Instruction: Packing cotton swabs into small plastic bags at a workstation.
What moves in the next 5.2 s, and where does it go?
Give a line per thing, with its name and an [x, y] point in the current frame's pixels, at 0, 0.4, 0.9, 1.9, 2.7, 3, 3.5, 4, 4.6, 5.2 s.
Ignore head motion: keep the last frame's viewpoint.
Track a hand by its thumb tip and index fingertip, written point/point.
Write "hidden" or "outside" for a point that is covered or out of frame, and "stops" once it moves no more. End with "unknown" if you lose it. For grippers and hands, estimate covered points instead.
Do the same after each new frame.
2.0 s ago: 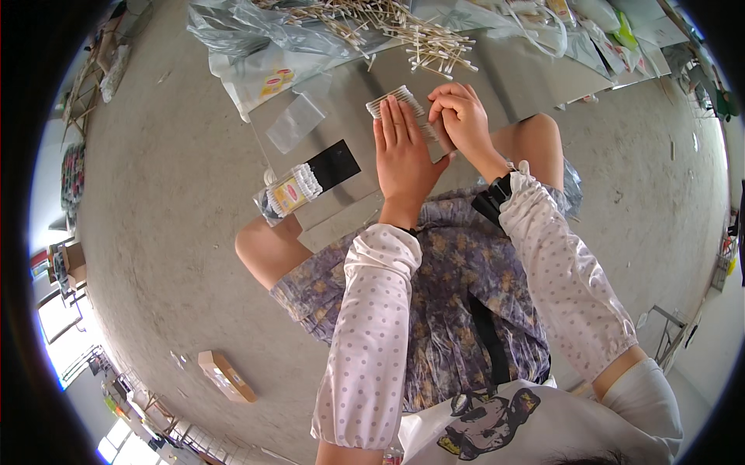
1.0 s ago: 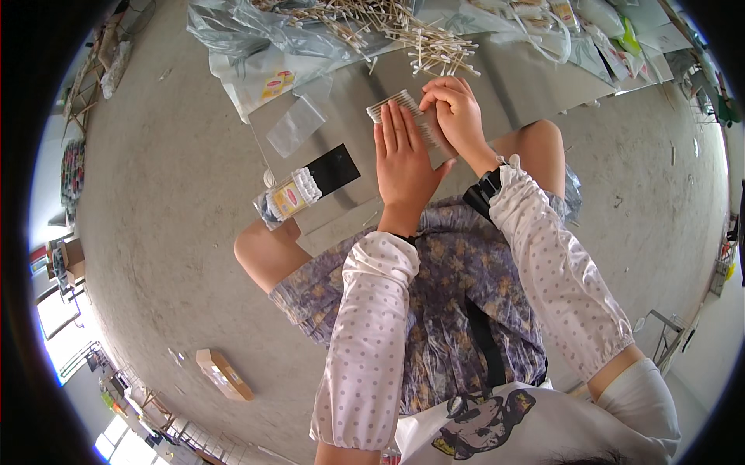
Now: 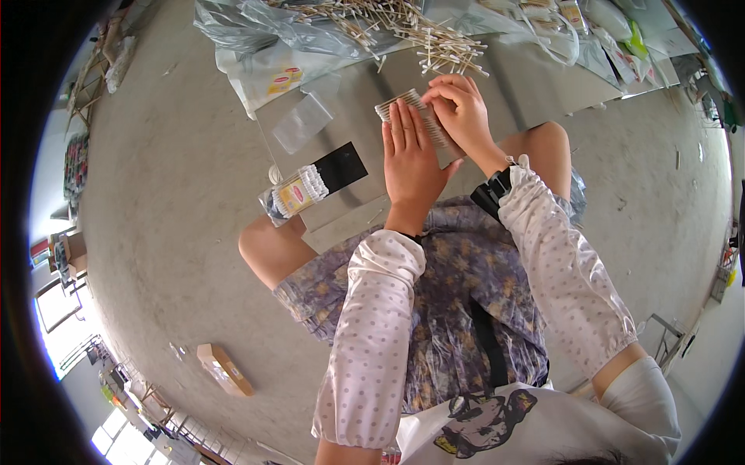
small clear swab bag with yellow label: [294, 194] [294, 194] [294, 194] [294, 194] [294, 194] [294, 194] [315, 191] [318, 193] [315, 192] [307, 192]
flat row of cotton swabs: [432, 134] [428, 134] [415, 139] [409, 144] [397, 149] [398, 150] [343, 167] [324, 181] [315, 184] hidden
small bunch of cotton swabs: [398, 101] [409, 83] [416, 80] stops
left hand: [456, 160]/[412, 107] [461, 162]/[410, 108] [361, 127]/[356, 112] [362, 183]/[393, 201] [359, 171]/[392, 189] [363, 167]/[381, 177] [288, 176]/[289, 181] [283, 170]/[302, 182] [313, 193]/[281, 172] [321, 196]/[314, 168]
right hand: [433, 100]/[426, 104] [432, 83]/[429, 81] [457, 98]/[431, 89] [436, 88]/[436, 62] [406, 122]/[388, 93] [404, 119]/[388, 91] [354, 134]/[332, 107] [338, 144]/[316, 120] [353, 112]/[341, 104] [353, 153]/[341, 141]

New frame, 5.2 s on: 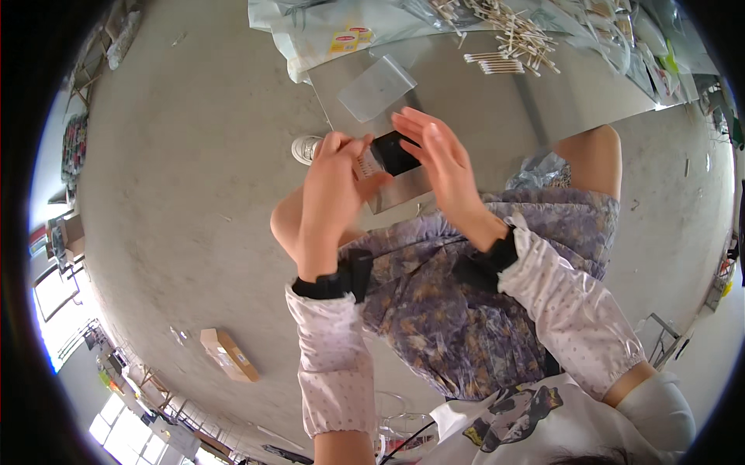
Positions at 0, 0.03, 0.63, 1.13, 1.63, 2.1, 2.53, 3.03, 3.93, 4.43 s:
small clear swab bag with yellow label: [362, 163] [360, 160] [318, 186] [461, 137] [461, 139] [461, 155] [498, 209] [510, 215] [450, 133] [456, 133]
left hand: [379, 169]/[373, 137] [377, 166]/[373, 134] [326, 175]/[316, 169] [456, 138]/[450, 128] [458, 131]/[458, 126] [454, 149]/[454, 143] [489, 218]/[491, 195] [495, 226]/[498, 213] [444, 132]/[441, 124] [442, 140]/[442, 122]
right hand: [432, 124]/[411, 111] [442, 127]/[421, 113] [499, 191]/[482, 171] [484, 130]/[455, 118] [472, 127]/[452, 123] [478, 141]/[451, 139] [541, 207]/[497, 185] [529, 225]/[510, 210] [468, 125]/[455, 117] [478, 129]/[461, 119]

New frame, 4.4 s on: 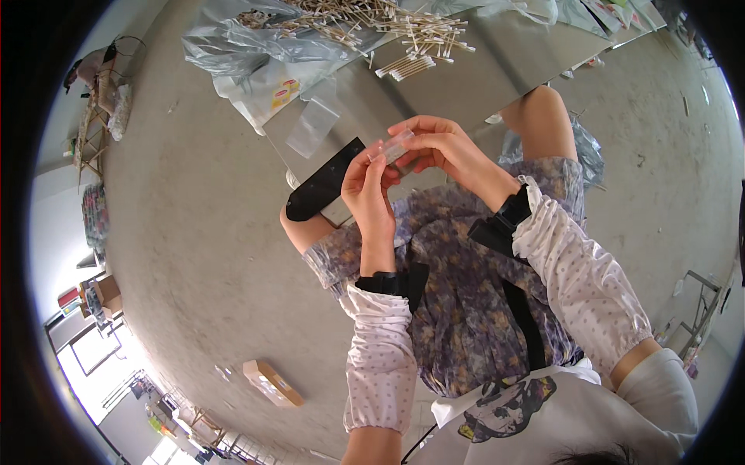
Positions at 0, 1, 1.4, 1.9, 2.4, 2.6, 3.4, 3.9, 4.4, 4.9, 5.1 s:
small clear swab bag with yellow label: [392, 148] [393, 149] [395, 151] [394, 149] [395, 149] [393, 152] [402, 146] [410, 157] [402, 160] [385, 155] [380, 154]
left hand: [380, 158]/[378, 142] [387, 153]/[384, 145] [385, 155]/[383, 147] [378, 154]/[377, 146] [392, 155]/[379, 140] [394, 155]/[387, 144] [396, 152]/[391, 146] [400, 167]/[396, 158] [394, 171]/[391, 159] [382, 154]/[381, 143] [379, 156]/[378, 145]
right hand: [406, 139]/[392, 134] [399, 146]/[395, 142] [398, 147]/[394, 144] [400, 137]/[393, 138] [406, 148]/[396, 140] [409, 143]/[400, 137] [416, 139]/[409, 137] [424, 150]/[417, 146] [406, 160]/[404, 157] [403, 147]/[401, 140] [399, 148]/[398, 144]

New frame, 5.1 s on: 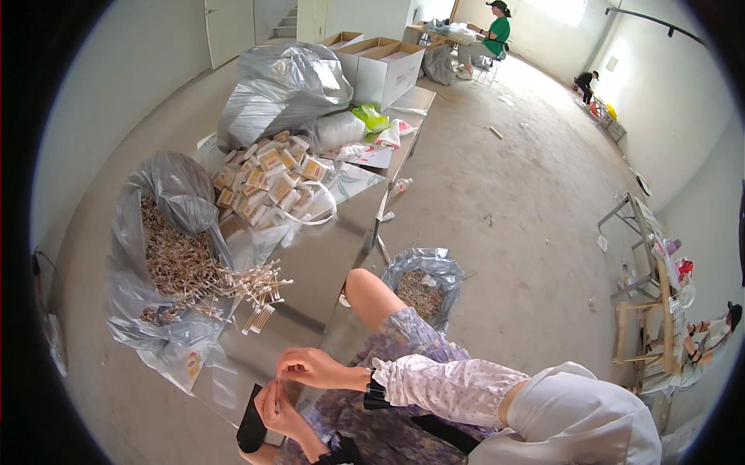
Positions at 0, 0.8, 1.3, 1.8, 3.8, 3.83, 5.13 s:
small clear swab bag with yellow label: [278, 386] [295, 391] [302, 399] [315, 381] [253, 167] [249, 168] hidden
left hand: [279, 387]/[274, 380] [293, 394]/[292, 393] [305, 396]/[301, 398] [320, 390]/[314, 391] [301, 382]/[304, 379] stops
right hand: [286, 378]/[284, 375] [297, 385]/[295, 382] [306, 388]/[304, 384] [320, 372]/[319, 370] [297, 187]/[296, 180] [298, 209]/[296, 201] [275, 222]/[262, 207]

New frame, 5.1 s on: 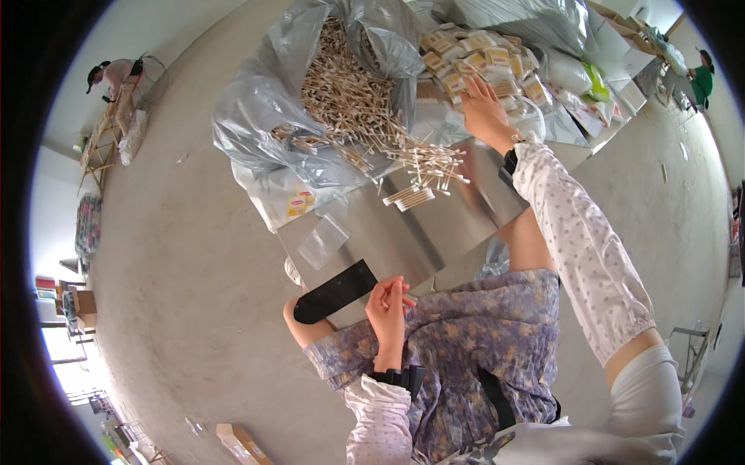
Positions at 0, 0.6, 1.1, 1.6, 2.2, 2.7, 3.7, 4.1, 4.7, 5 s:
small clear swab bag with yellow label: [475, 86] [434, 263] [436, 370] [469, 383] [472, 392] [475, 393] [478, 382] stops
left hand: [396, 280]/[401, 279] [419, 301]/[400, 263] [441, 383]/[425, 367] [450, 388]/[453, 373] [457, 395]/[451, 363] [461, 397]/[447, 359] [469, 396]/[463, 374] [464, 398]/[456, 381] [456, 402]/[462, 373] [453, 399]/[462, 372]
right hand: [468, 110]/[462, 88] [484, 275]/[464, 249] [453, 374]/[447, 349] [470, 390]/[463, 370] [475, 398]/[467, 384] [480, 399]/[469, 384] [490, 384]/[483, 362] [492, 385]/[484, 364] [489, 403]/[483, 388] [489, 397]/[482, 382]

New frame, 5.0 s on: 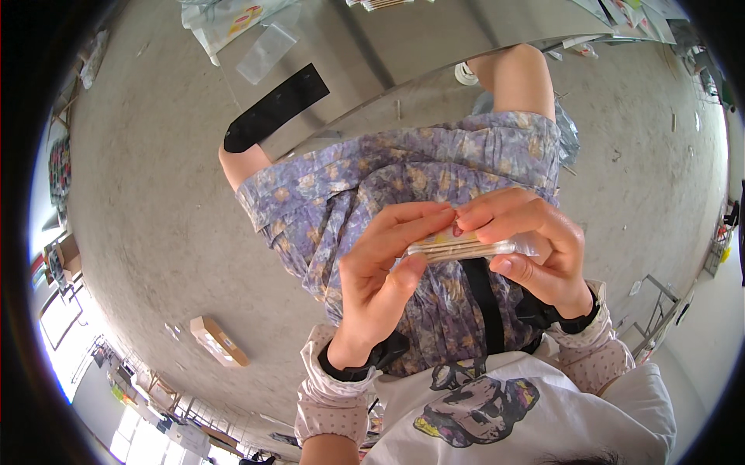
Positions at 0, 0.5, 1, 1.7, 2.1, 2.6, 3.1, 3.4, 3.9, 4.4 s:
small clear swab bag with yellow label: [466, 243] [482, 222] [471, 229] [470, 241] [472, 247] [485, 244] [488, 237] [483, 239] [480, 234] [470, 232]
left hand: [426, 261]/[443, 217] [421, 252]/[420, 222] [418, 245]/[428, 229] [424, 252]/[426, 245] [427, 262]/[425, 254] [432, 263]/[440, 244] [441, 273]/[449, 233] [450, 270]/[456, 224] [436, 259]/[432, 213] [416, 245]/[419, 204]
right hand: [486, 265]/[477, 236] [505, 206]/[492, 188] [472, 237]/[473, 207] [462, 249]/[467, 224] [465, 249]/[467, 226] [487, 232]/[484, 213] [497, 215]/[489, 197] [498, 237]/[484, 199] [514, 215]/[502, 180] [516, 200]/[499, 185]

